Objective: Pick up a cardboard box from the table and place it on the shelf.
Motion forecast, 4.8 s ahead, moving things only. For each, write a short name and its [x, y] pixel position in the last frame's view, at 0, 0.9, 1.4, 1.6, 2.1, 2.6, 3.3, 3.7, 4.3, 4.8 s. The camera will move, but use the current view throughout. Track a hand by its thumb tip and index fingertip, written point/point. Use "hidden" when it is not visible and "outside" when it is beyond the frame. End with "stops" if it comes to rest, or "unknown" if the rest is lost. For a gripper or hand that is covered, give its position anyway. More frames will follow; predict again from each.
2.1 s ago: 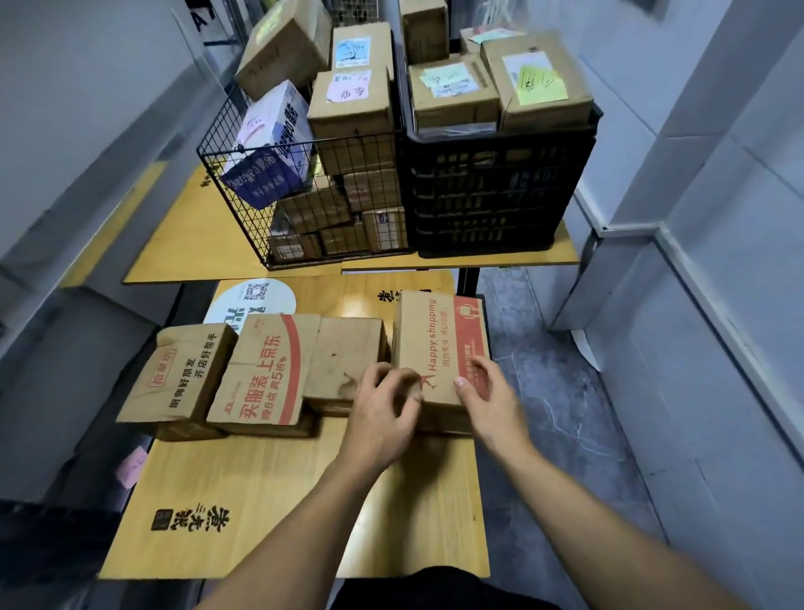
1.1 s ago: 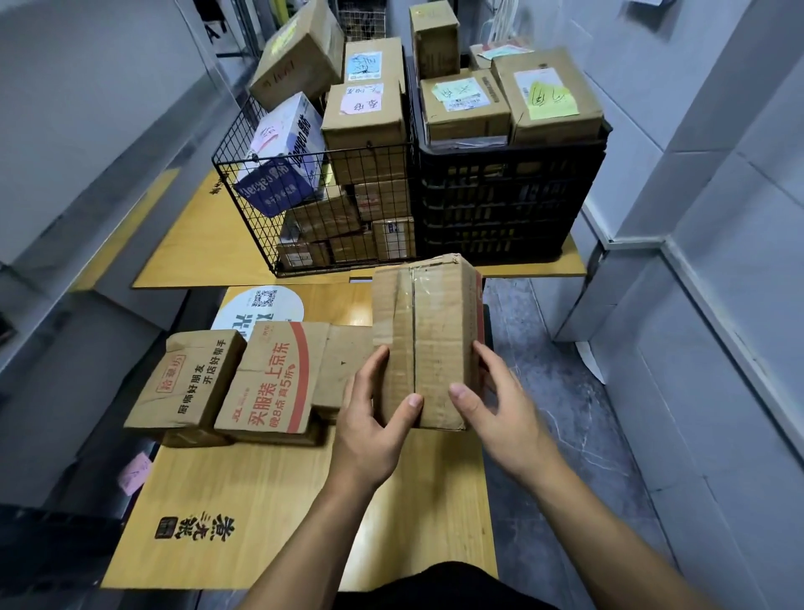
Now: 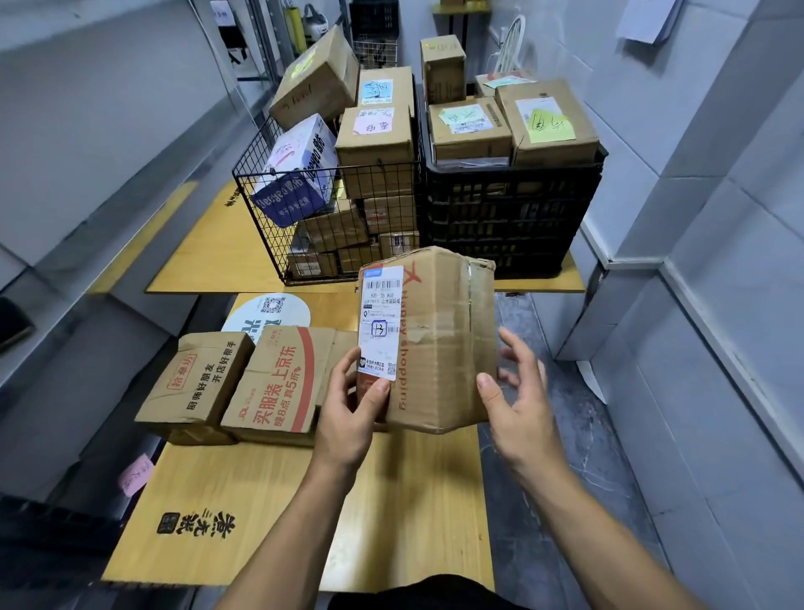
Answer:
cardboard box with red Happy shopping print: [427, 337] [184, 423] outside outside hidden hidden hidden hidden hidden hidden
left hand: [389, 382]/[367, 348] [149, 536]/[70, 499] unknown
right hand: [476, 374]/[491, 331] [185, 490]/[214, 399] outside unknown

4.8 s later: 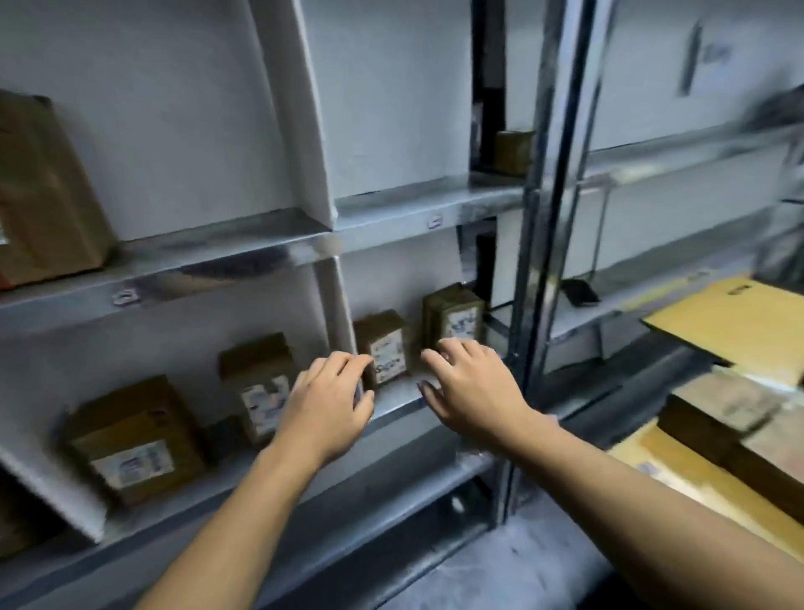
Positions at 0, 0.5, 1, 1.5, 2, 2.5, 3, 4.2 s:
left hand: [371, 391]/[369, 357] [651, 453]/[650, 421] outside outside outside outside outside outside
right hand: [425, 386]/[433, 366] [746, 500]/[757, 483] outside outside outside outside outside outside

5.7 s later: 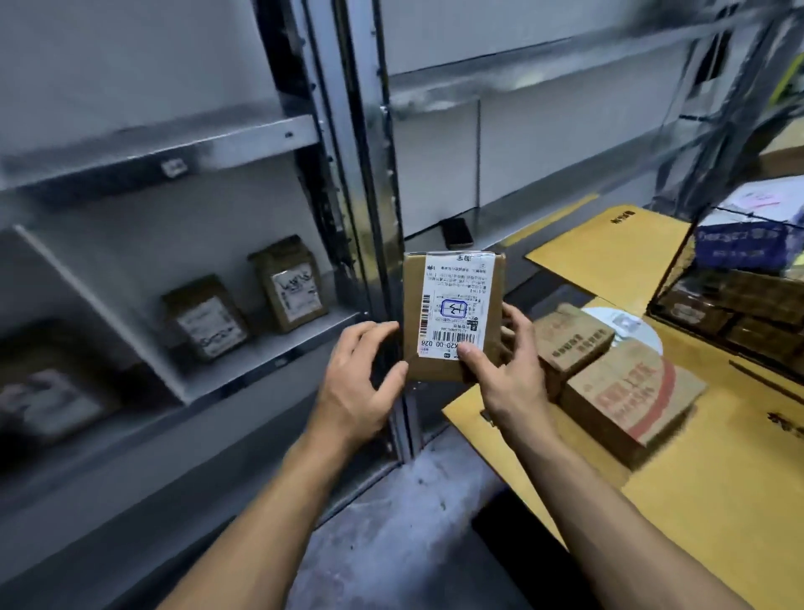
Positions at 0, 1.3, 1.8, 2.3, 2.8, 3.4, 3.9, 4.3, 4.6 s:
small plain cardboard box: [452, 316] outside outside outside outside hidden hidden hidden hidden
left hand: [401, 366]/[395, 328] outside outside outside outside [322, 424]/[341, 382] [551, 449]/[565, 412] [582, 393]/[595, 371] [593, 369]/[607, 353]
right hand: [460, 345]/[492, 304] outside outside outside outside/[31, 306] [393, 453]/[431, 415] [605, 484]/[638, 461] [612, 429]/[638, 417] [618, 399]/[645, 391]

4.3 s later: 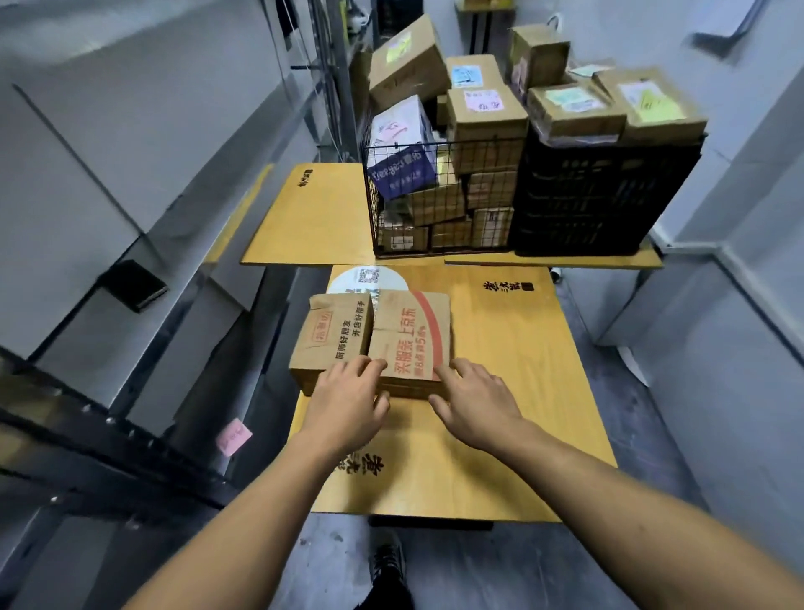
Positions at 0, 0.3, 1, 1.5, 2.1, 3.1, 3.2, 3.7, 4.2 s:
cardboard box with curved red stripe: [411, 340] [411, 340] [446, 357] [452, 356] [470, 307] [466, 299] [463, 297] [452, 304] [391, 306]
left hand: [389, 386]/[384, 354] [380, 349]/[380, 324] [428, 366]/[426, 345] [437, 365]/[425, 337] [463, 310]/[445, 284] [452, 325]/[432, 299] [449, 329]/[430, 299] [439, 341]/[423, 307] [377, 355]/[356, 326]
right hand: [429, 395]/[436, 366] [413, 358]/[424, 335] [448, 384]/[450, 360] [471, 361]/[478, 343] [503, 333]/[497, 310] [509, 313]/[502, 298] [511, 308]/[519, 280] [489, 323]/[507, 287] [425, 334]/[442, 289]

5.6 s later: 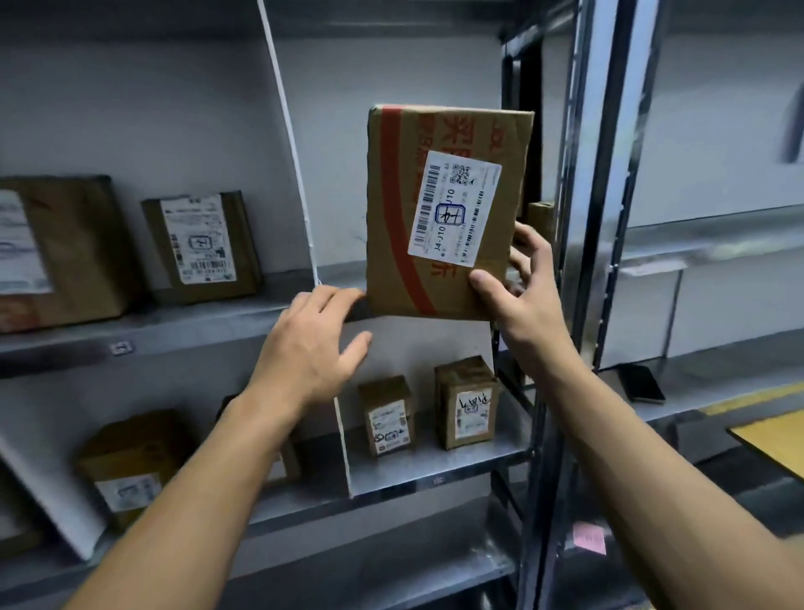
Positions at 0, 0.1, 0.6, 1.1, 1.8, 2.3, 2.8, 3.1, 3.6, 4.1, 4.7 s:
cardboard box with curved red stripe: [446, 213] [427, 186] [369, 200] [357, 210] stops
left hand: [365, 331]/[356, 293] [353, 315]/[344, 275] [341, 288]/[329, 259] [338, 288]/[328, 256] [339, 337]/[332, 302] [496, 460]/[493, 419] [759, 566]/[756, 523] outside/[795, 546] [793, 585]/[787, 559] outside outside
right hand: [473, 272]/[510, 224] [455, 244]/[489, 198] [398, 232]/[416, 191] [383, 240]/[403, 201] [412, 272]/[419, 253] [570, 479]/[582, 456] outside outside outside outside outside

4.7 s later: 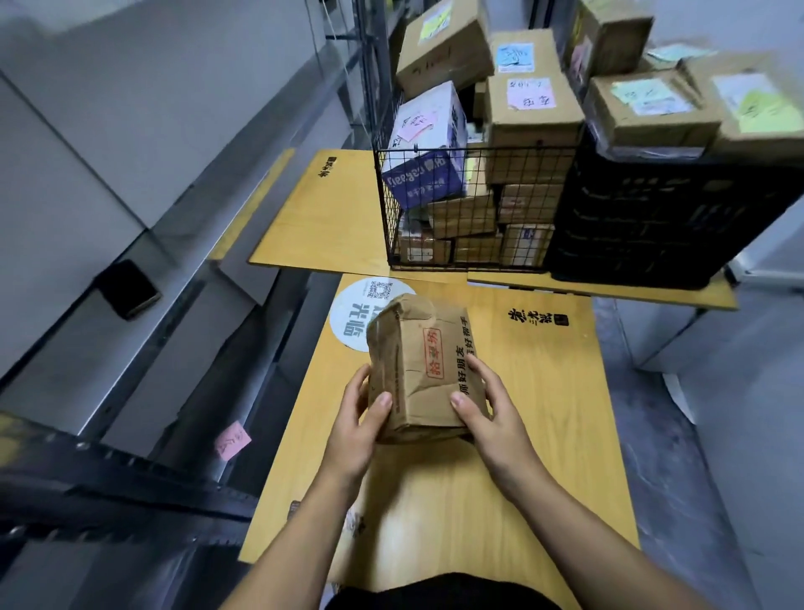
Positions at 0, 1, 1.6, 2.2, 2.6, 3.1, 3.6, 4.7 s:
crumpled cardboard box with black text and red stamp: [423, 369] [414, 359] [394, 375] [340, 374] [180, 445] outside hidden hidden
left hand: [394, 394]/[376, 364] [378, 392]/[359, 364] [375, 415]/[355, 374] [333, 428]/[302, 385] [154, 540]/[101, 488] unknown
right hand: [450, 393]/[462, 354] [458, 383]/[462, 352] [430, 391]/[434, 363] [359, 409]/[377, 354] [218, 477]/[223, 410] outside unknown

